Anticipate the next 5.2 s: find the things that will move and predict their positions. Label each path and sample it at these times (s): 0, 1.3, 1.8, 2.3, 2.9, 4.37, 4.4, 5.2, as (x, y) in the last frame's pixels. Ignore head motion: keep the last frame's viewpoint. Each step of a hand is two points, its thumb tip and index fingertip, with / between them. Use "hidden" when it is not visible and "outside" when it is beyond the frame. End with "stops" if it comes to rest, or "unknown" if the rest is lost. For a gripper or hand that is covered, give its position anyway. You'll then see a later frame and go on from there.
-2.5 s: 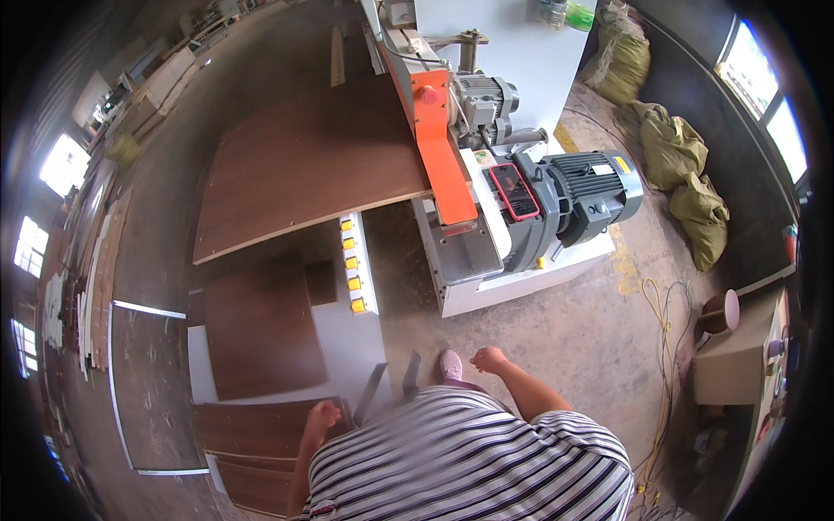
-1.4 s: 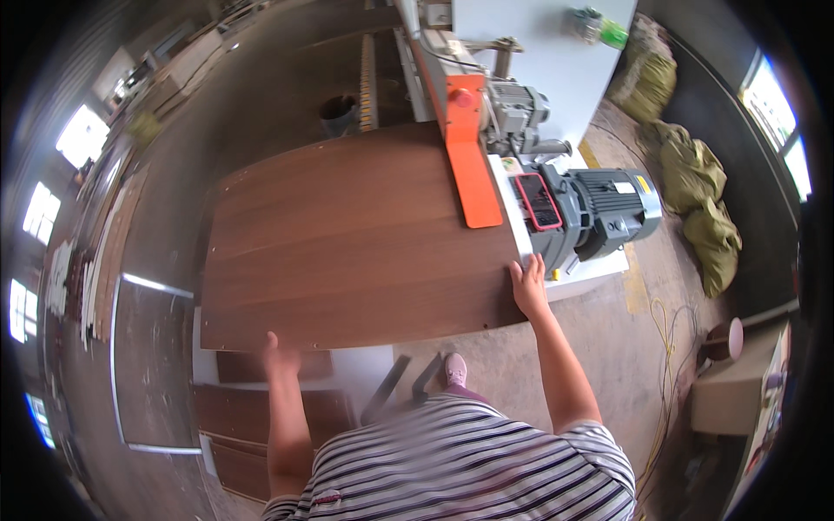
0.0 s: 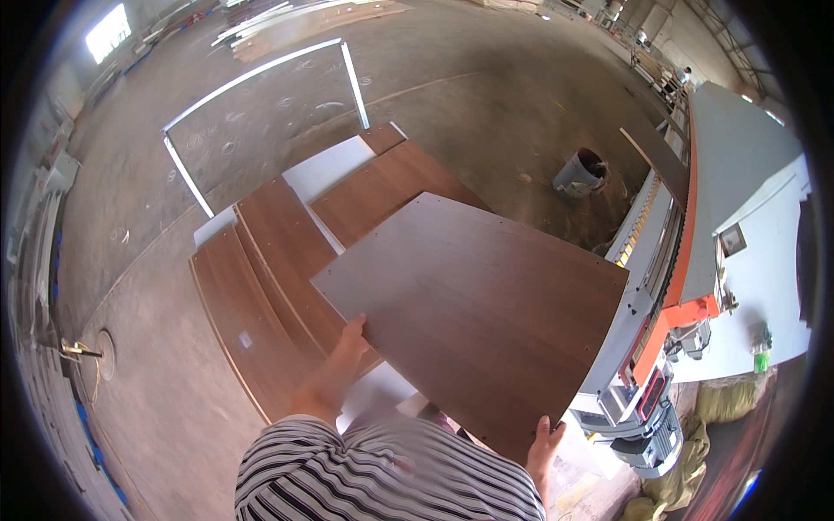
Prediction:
large brown wood panel: (476, 313) (390, 209) stops
squarish brown wood panel: (658, 163) (658, 163) (658, 163) (658, 163) (658, 163) (595, 346) (591, 348) (449, 337)
left hand: (363, 312)/(368, 315) (366, 395)/(361, 376) (375, 343)/(369, 330) (382, 357)/(381, 350) (429, 347)/(426, 348) (456, 331)/(461, 329) (453, 334)/(458, 332) (347, 362)/(354, 360)
right hand: (546, 418)/(550, 417) (477, 419)/(470, 421) (492, 404)/(486, 405) (501, 423)/(495, 424) (516, 415)/(509, 417) (606, 428)/(596, 423) (606, 425)/(597, 420) (559, 357)/(560, 360)

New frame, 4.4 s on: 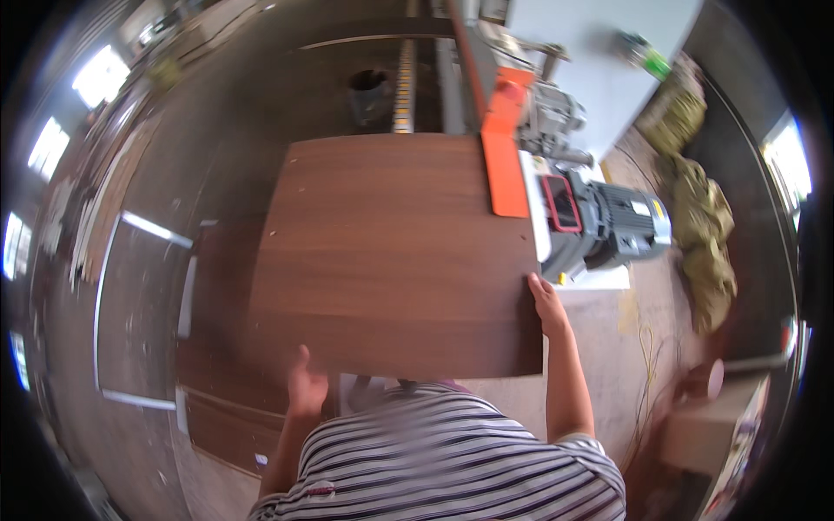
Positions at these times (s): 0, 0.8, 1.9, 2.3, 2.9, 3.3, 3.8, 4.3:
squarish brown wood panel: (397, 255) (322, 342) (254, 417) (230, 452) (239, 406) stops
narrow brown wood panel: (384, 31) (384, 31) (384, 31) (384, 31) (384, 31) (384, 31) (387, 206) (382, 269)
left hand: (299, 350)/(309, 342) (303, 419)/(307, 412) (303, 485)/(310, 477) (281, 510)/(293, 509) (345, 416)/(349, 413) (291, 280)/(301, 276) (309, 245)/(308, 242) (261, 314)/(266, 312)
right hand: (532, 277)/(523, 278) (402, 279)/(414, 276) (292, 348)/(292, 351) (275, 413)/(280, 418) (381, 373)/(384, 378) (458, 353)/(453, 358) (539, 282)/(531, 288) (498, 288)/(486, 298)

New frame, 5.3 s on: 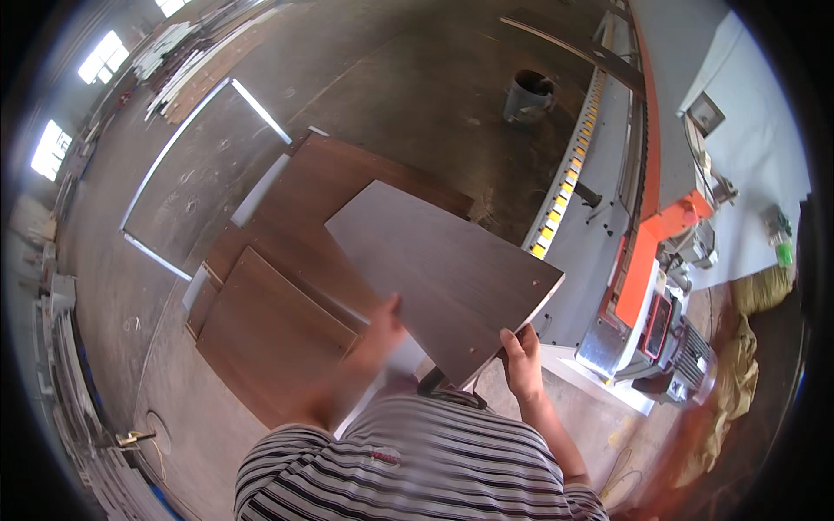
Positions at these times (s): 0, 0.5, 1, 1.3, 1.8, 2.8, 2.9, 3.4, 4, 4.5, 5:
narrow brown wood panel: (437, 271) (384, 197) (351, 171) stops
narrow brown wood panels with white label: (580, 49) (580, 49) (580, 49) (580, 49) (580, 49) (580, 49) (580, 49) (539, 214) (548, 321) (501, 310) (385, 290)
left hand: (395, 294)/(408, 292) (390, 234)/(402, 236) (448, 325)/(446, 328) (408, 328)/(409, 331) (395, 327)/(392, 329) (446, 215)/(446, 219) (454, 199)/(451, 204) (452, 193)/(450, 199) (369, 244)/(379, 246) (360, 266)/(368, 265) (328, 303)/(334, 302)
right hand: (509, 328)/(506, 320) (482, 300)/(477, 295) (499, 370)/(494, 367) (518, 367)/(514, 365) (512, 369)/(511, 368) (516, 394)/(513, 394) (518, 402)/(515, 401) (527, 413)/(523, 412) (577, 392)/(565, 389) (570, 389)/(563, 375) (496, 332)/(495, 308)

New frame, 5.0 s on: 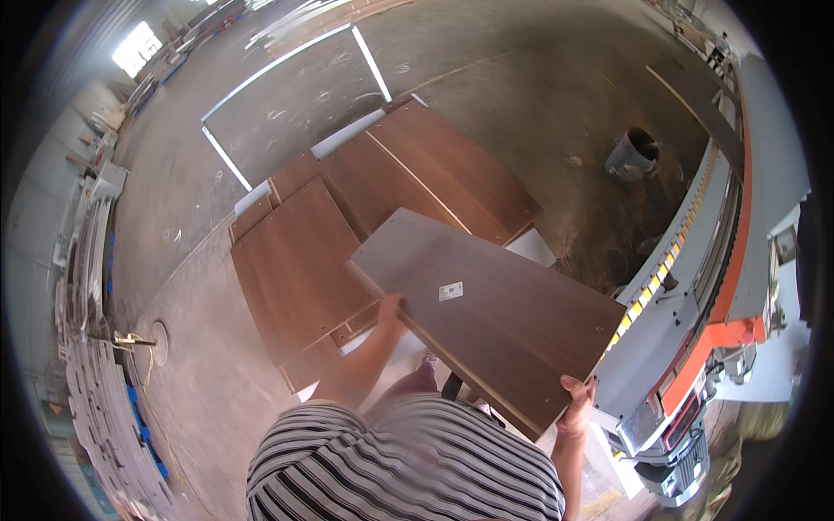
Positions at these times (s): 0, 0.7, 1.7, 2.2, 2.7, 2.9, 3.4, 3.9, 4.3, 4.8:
narrow brown wood panels with white label: (482, 309) (363, 202) (477, 271) stops
large brown wood panel: (701, 111) (701, 111) (701, 111) (701, 111) (701, 111) (701, 111) (701, 111) (701, 111) (622, 258) (612, 310)
left hand: (399, 295)/(405, 296) (382, 274)/(378, 271) (426, 338)/(430, 337) (439, 343)/(441, 339) (427, 341)/(428, 337) (430, 341)/(430, 336) (440, 338)/(437, 333) (501, 272)/(504, 276) (531, 226)/(530, 235) (484, 260)/(493, 265)
right hand: (569, 382)/(572, 359) (470, 337)/(466, 336) (525, 388)/(521, 385) (522, 415)/(522, 411) (528, 419)/(525, 417) (529, 422)/(527, 421) (526, 426)/(522, 427) (538, 432)/(533, 432) (613, 453)/(606, 450) (639, 444)/(641, 449)

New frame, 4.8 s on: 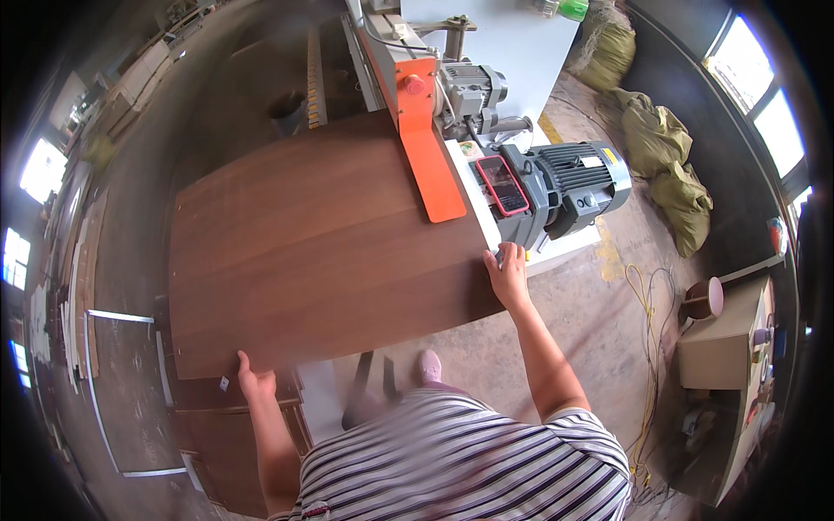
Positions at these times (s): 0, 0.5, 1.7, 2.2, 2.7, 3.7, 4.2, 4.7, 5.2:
large brown wood panel: (332, 247) (256, 337) (208, 372) (187, 373) (213, 358) stops
large brown wood panel: hidden hidden (243, 88) (243, 88) (243, 88) (243, 88) (243, 88) (243, 88) (332, 228)
left hand: (239, 353)/(250, 345) (252, 409)/(263, 396) (270, 410)/(273, 407) (269, 409)/(269, 409) (338, 428)/(337, 425) (324, 409)/(324, 410) (323, 407)/(322, 411) (297, 382)/(299, 380) (241, 329)/(258, 316)
right hand: (491, 254)/(503, 250) (513, 307)/(507, 312) (339, 355)/(344, 357) (310, 363)/(316, 364) (400, 361)/(402, 364) (448, 362)/(451, 364) (460, 360)/(461, 358) (463, 315)/(461, 321) (505, 246)/(507, 255)

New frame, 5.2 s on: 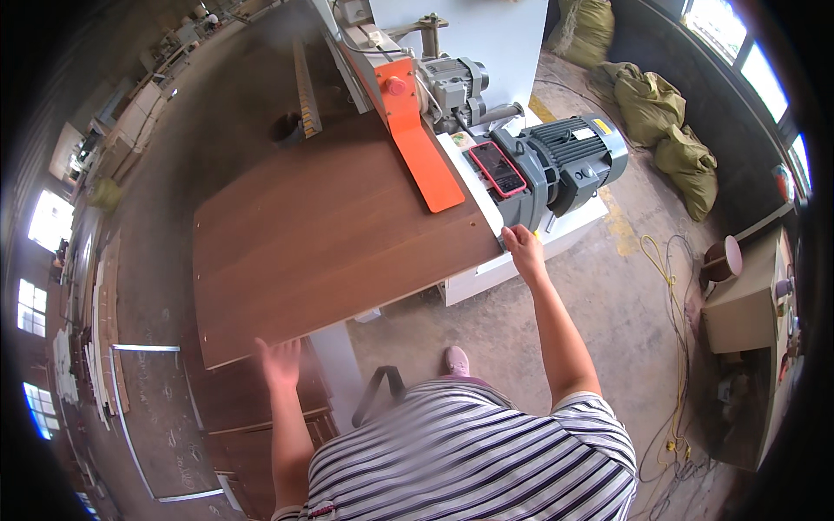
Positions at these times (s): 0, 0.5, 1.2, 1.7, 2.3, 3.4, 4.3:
large brown wood panel: (339, 237) (348, 283) (324, 318) (283, 335) (236, 362) (250, 350) (250, 350)
left hand: (258, 342)/(274, 328) (273, 386)/(285, 378) (293, 407)/(302, 399) (291, 405)/(296, 401) (290, 406)/(291, 409) (344, 417)/(342, 421) (352, 416)/(352, 419)
right hand: (506, 230)/(511, 240) (503, 252)/(508, 270) (432, 296)/(451, 292) (356, 333)/(363, 340) (324, 360)/(327, 360) (468, 357)/(473, 357) (471, 359)/(475, 359)

